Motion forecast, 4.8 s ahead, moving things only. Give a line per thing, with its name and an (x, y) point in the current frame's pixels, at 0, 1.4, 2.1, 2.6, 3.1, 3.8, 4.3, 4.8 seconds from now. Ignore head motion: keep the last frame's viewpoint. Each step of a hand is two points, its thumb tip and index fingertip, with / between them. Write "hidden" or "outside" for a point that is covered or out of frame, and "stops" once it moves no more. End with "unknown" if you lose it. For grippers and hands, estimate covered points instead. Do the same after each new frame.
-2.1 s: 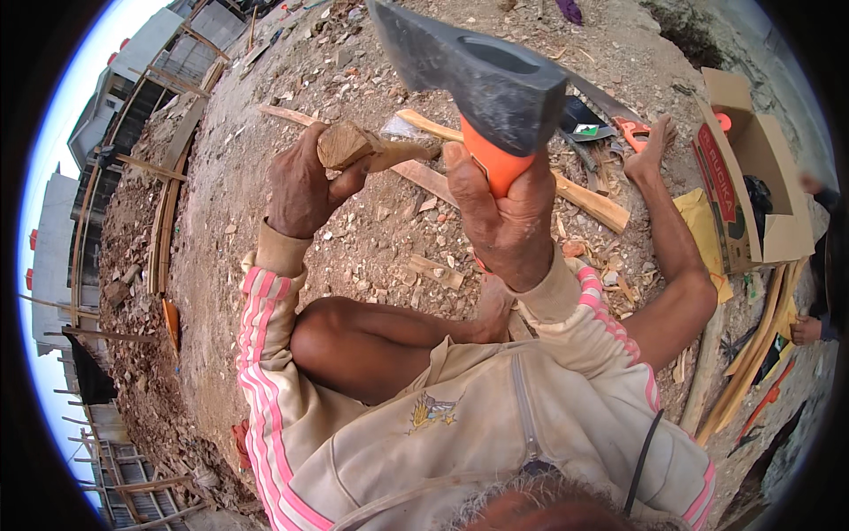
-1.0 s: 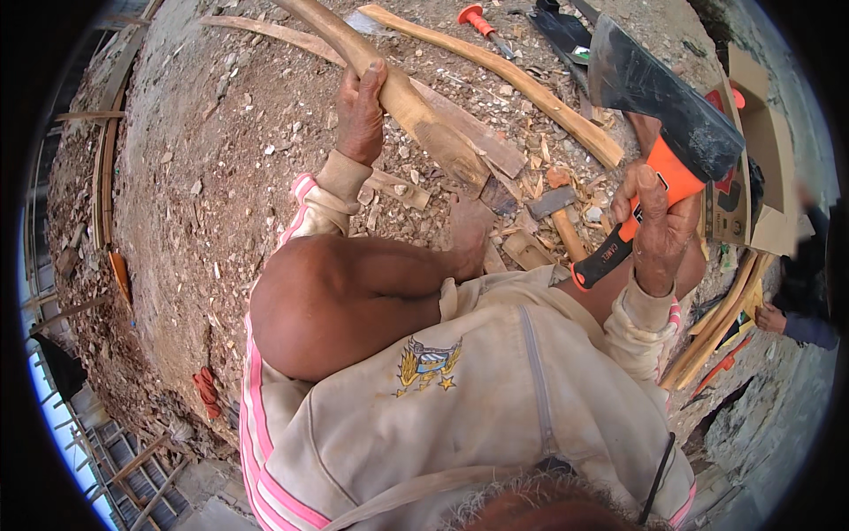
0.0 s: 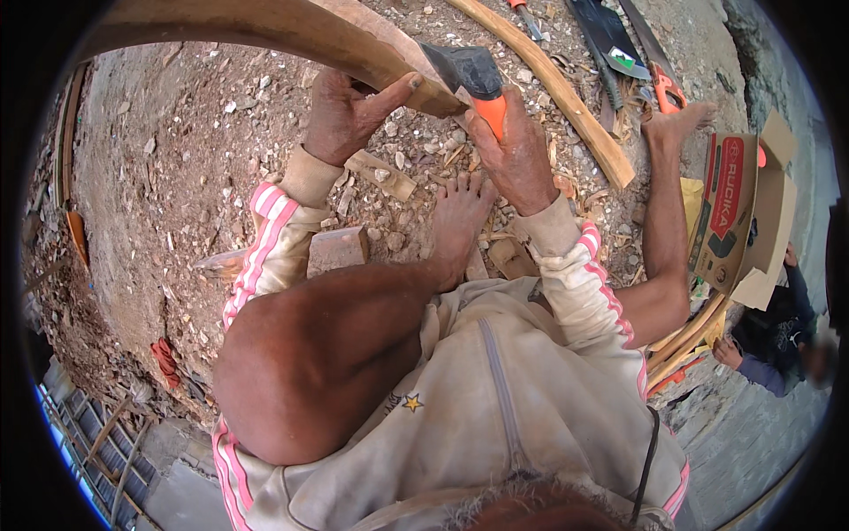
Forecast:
hatchet with orange and black handle: (490, 112) (515, 111) (493, 120) (523, 110) (556, 116) (530, 110) (548, 111) (495, 113)
curved wooden hoe handle with carved end: (279, 24) (243, 118) (232, 126) (235, 127) (230, 121) (229, 122) (232, 120) (219, 92)
left hand: (410, 80)/(400, 61) (427, 110)/(409, 77) (426, 108)/(405, 75) (425, 109)/(403, 79) (429, 113)/(410, 85) (420, 107)/(393, 79) (418, 100)/(396, 81) (419, 96)/(399, 70)
right hand: (472, 115)/(491, 99) (492, 112)/(511, 99) (481, 122)/(497, 108) (489, 105)/(512, 89) (511, 99)/(531, 83) (493, 101)/(510, 86) (505, 95)/(525, 78) (484, 124)/(498, 107)

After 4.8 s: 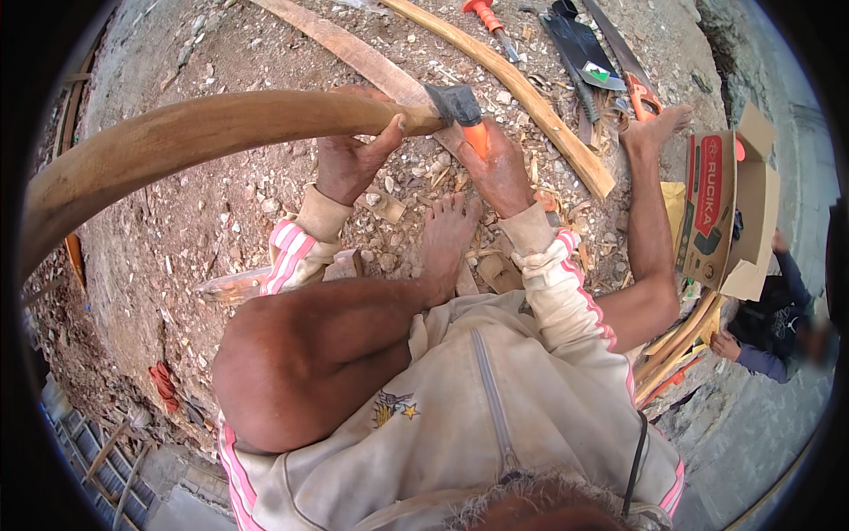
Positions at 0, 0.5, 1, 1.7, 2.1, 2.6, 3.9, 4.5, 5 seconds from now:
hatchet with orange and black handle: (474, 134) (480, 139) (489, 137) (481, 145) (485, 139) (487, 123) (609, 291) (641, 259) (482, 166)
curved wooden hoe handle with carved end: (219, 122) (252, 194) (258, 247) (273, 250) (271, 260) (260, 242) hidden hidden (135, 170)
left hand: (402, 123)/(383, 99) (419, 143)/(405, 114) (416, 154)/(397, 130) (412, 161)/(406, 136) (408, 160)/(404, 138) (412, 158)/(397, 129) unknown
right hand: (464, 145)/(476, 129) (467, 140)/(479, 127) (462, 136)/(479, 120) (466, 149)/(479, 133) (467, 140)/(481, 123) (471, 134)/(482, 116) (577, 309)/(582, 278) (592, 294)/(585, 280) (485, 209)/(504, 188)

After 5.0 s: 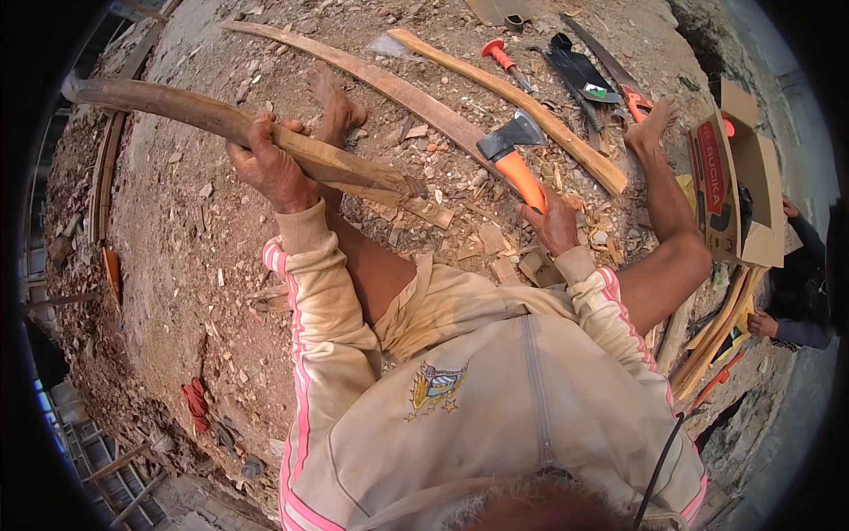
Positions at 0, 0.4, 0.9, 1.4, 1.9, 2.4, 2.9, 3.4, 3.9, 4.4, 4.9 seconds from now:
hatchet with orange and black handle: (516, 173) (474, 212) (598, 143) (722, 225) (659, 241) hidden hidden hidden hidden hidden hidden
curved wooden hoe handle with carved end: (245, 127) (250, 154) (274, 143) (300, 139) (292, 164) (326, 164) (388, 116) (420, 183) (370, 144) (358, 147) (363, 165)
black hoe blade with green sticker: (580, 73) (580, 73) (580, 73) (580, 73) (580, 73) (580, 73) (580, 73) (580, 73) (578, 73) (543, 105) (534, 157)
left hand: (261, 116)/(251, 117) (250, 137)/(234, 128) (270, 123)/(267, 117) (286, 103)/(303, 106) (275, 136)/(285, 141) (296, 147)/(306, 145) (396, 141)/(370, 121) (443, 197)/(432, 149) (388, 126)/(381, 138) (375, 127)/(370, 130) (382, 145)/(379, 147)
right hand: (522, 208)/(536, 191) (493, 234)/(501, 215) (592, 175)/(602, 170) (702, 244)/(716, 241) (645, 252)/(653, 262) (618, 172)/(632, 131) (497, 229)/(503, 184) (530, 113)/(533, 102) (572, 89)/(576, 87) (555, 135)/(557, 133) (547, 126)/(563, 127)

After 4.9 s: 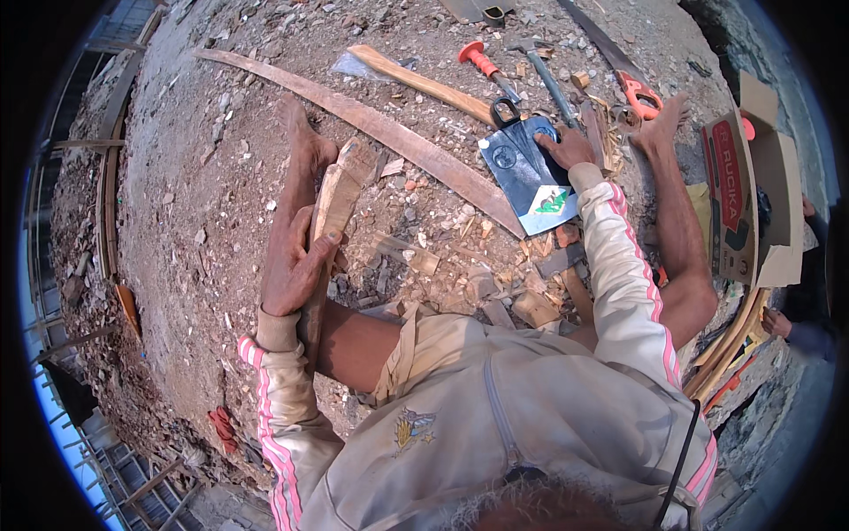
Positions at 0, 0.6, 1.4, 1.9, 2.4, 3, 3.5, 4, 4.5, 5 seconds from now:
curved wooden hoe handle with carved end: (322, 252) (306, 254) (331, 263) (334, 259) (346, 273) (364, 235) (396, 280) (357, 304) (381, 283) (381, 232)
black hoe blade with green sticker: (528, 173) (521, 167) (467, 213) (467, 217) (481, 213) (504, 215) (562, 295) (537, 321) (542, 300) (507, 230)
left hand: (336, 231)/(338, 222) (308, 227)/(327, 192) (359, 224)/(359, 189) (356, 216)/(350, 174) (379, 203)/(385, 181) (454, 217)/(422, 149) (515, 291)/(507, 211) (498, 305)/(480, 240) (506, 277)/(476, 202) (449, 271)/(402, 193)
right hand: (539, 138)/(559, 135) (531, 152)/(536, 141) (492, 233)/(491, 225) (497, 236)/(495, 228) (505, 237)/(503, 228) (514, 239)/(522, 192) (601, 276)/(569, 199) (565, 230)/(542, 222) (572, 205)/(547, 200) (591, 198)/(558, 150)

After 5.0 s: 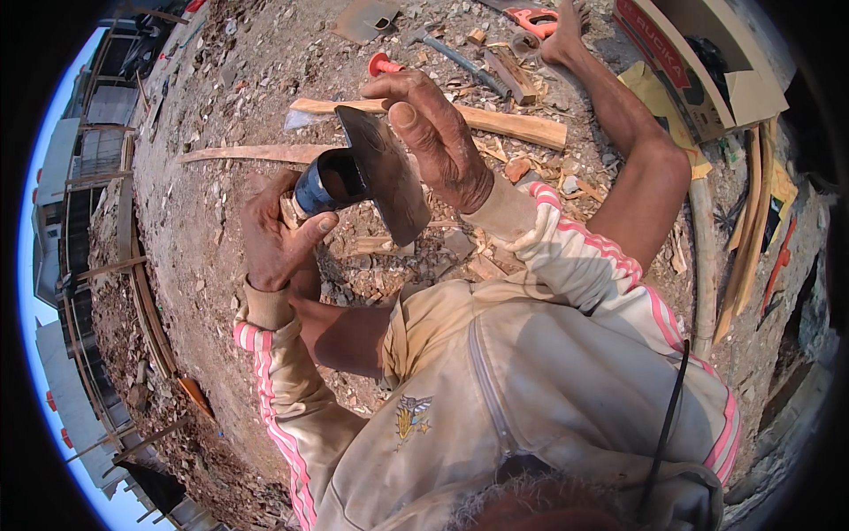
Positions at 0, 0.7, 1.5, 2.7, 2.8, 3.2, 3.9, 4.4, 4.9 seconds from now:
curved wooden hoe handle with carved end: (292, 212) (278, 188) hidden (278, 183) (294, 172) (307, 173) (270, 223) stops
black hoe blade with green sticker: (382, 173) (344, 166) (277, 173) (349, 171) (363, 159) (371, 158) (364, 168) (362, 171) (353, 168)
short sledgehammer with wooden handle: hidden (551, 206) (453, 122) (430, 130) (438, 117) (410, 141) (448, 103) (452, 96) (439, 87)
left hand: (338, 217)/(309, 185) (302, 186)/(288, 170) (232, 202)/(225, 198) (303, 179)/(297, 170) (319, 172)/(312, 161) (333, 176)/(312, 156) (346, 182)/(320, 168) (350, 175)/(318, 166) (332, 182)/(309, 170)
right hand: (400, 111)/(379, 98) (550, 224)/(561, 194) (418, 145)/(431, 134) (419, 150)/(426, 157) (419, 143)/(425, 150) (413, 151)/(415, 172) (462, 104)/(435, 143) (469, 96)/(438, 134) (458, 87)/(424, 123)

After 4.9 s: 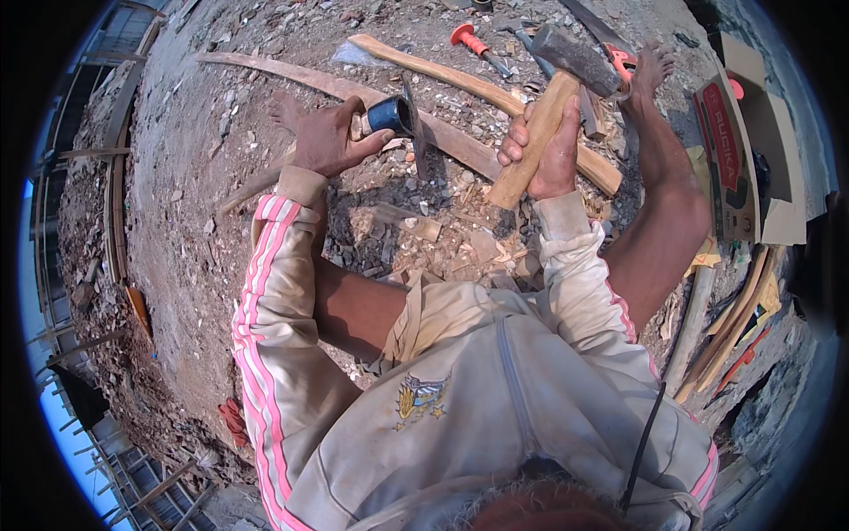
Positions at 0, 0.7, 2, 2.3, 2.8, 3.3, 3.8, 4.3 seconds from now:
curved wooden hoe handle with carved end: (299, 159) (318, 151) (285, 197) (273, 208) (320, 213) (317, 269) (275, 242) (258, 230)
black hoe blade with green sticker: (415, 130) (422, 136) (423, 113) (404, 104) (461, 155) (439, 237) (416, 169) (407, 167)
short sledgehammer with wooden handle: (557, 96) (514, 118) (491, 155) (526, 184) stops
left hand: (390, 136)/(362, 113) (403, 126)/(380, 103) (312, 55)/(323, 83) (266, 52)/(296, 68) (371, 83)/(382, 102) (320, 166)/(360, 134) (405, 108)/(383, 109) (432, 113)/(401, 108)
right hand: (568, 103)/(517, 119) (528, 119)/(492, 148) (488, 162)/(481, 178) (521, 182)/(528, 188) (459, 113)/(419, 75) (425, 156)/(396, 124) (423, 149)/(405, 160) (416, 182)/(428, 189)

